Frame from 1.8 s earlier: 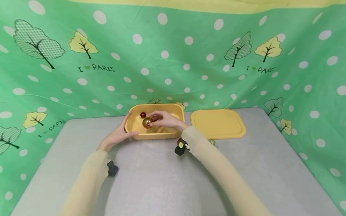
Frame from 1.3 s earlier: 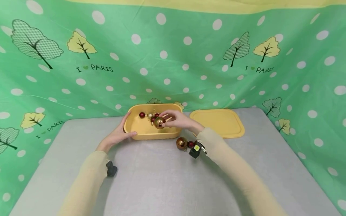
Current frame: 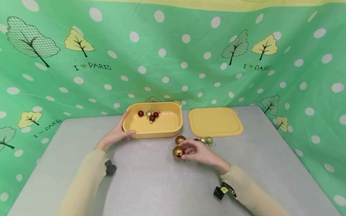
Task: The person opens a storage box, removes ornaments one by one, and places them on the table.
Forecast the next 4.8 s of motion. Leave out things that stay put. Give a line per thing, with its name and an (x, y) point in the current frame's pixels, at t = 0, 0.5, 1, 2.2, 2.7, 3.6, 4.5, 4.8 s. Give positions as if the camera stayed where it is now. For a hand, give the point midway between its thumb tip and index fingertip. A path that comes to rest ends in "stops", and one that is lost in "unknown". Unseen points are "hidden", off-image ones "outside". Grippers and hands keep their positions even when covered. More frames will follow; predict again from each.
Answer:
large bronze ball ornament: (178, 152) (183, 155) stops
right hand: (178, 153) (184, 156) (185, 156) (191, 148) (190, 134) (175, 119) (156, 119) (155, 119)

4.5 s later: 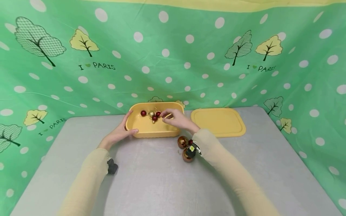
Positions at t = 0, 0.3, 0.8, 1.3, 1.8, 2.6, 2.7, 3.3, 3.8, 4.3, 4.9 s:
small red ball ornament: (155, 119) (155, 119) (155, 119) (155, 118) (153, 122) (154, 122) (153, 122) (154, 119) (162, 117) (168, 118) (180, 122)
right hand: (159, 119) (158, 119) (153, 118) (150, 119) (151, 121) (150, 123) (150, 122) (150, 118) (158, 117) (166, 119) (177, 123)

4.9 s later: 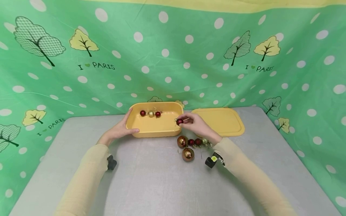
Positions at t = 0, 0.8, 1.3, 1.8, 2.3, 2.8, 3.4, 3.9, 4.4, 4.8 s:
small red ball ornament: (180, 122) (191, 134) (196, 139) (197, 149) (195, 152) stops
right hand: (177, 123) (188, 134) (195, 140) (196, 151) (193, 154) (193, 154) (196, 150) (196, 141) (190, 130) (183, 123)

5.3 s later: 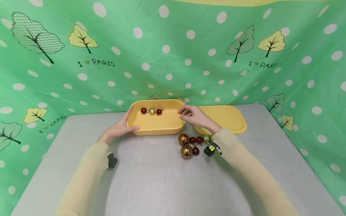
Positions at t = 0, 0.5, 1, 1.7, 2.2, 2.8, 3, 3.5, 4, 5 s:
small red ball ornament: (159, 112) (159, 112) (159, 112) (159, 112) (158, 111) (155, 118) (155, 119) (154, 117) (154, 114) (162, 122)
right hand: (177, 116) (169, 114) (163, 111) (155, 109) (152, 111) (151, 118) (151, 119) (151, 118) (151, 115) (159, 122)

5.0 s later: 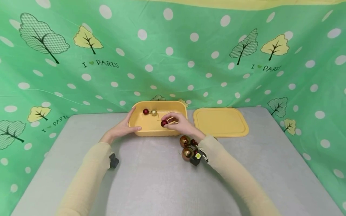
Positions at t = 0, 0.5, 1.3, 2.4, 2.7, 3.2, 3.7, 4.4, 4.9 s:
small red ball ornament: (164, 124) (172, 126) (190, 130) (208, 150) (208, 152) (204, 152) stops
right hand: (161, 124) (169, 126) (187, 131) (207, 151) (206, 153) (203, 154) (205, 151) (202, 136) (192, 126)

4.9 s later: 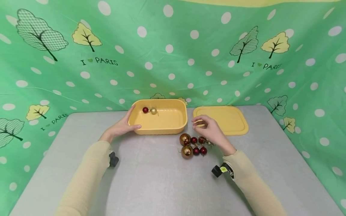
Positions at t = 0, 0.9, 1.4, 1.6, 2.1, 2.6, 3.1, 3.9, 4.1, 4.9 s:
small gold ball ornament: (154, 110) (154, 110) (154, 110) (154, 110) (154, 110) (153, 111) (151, 112) (149, 119) (149, 120) (149, 112)
right hand: (191, 125) (166, 117) (158, 116) (155, 114) (149, 113) (149, 112) (149, 112) (146, 120) (146, 120) (147, 113)

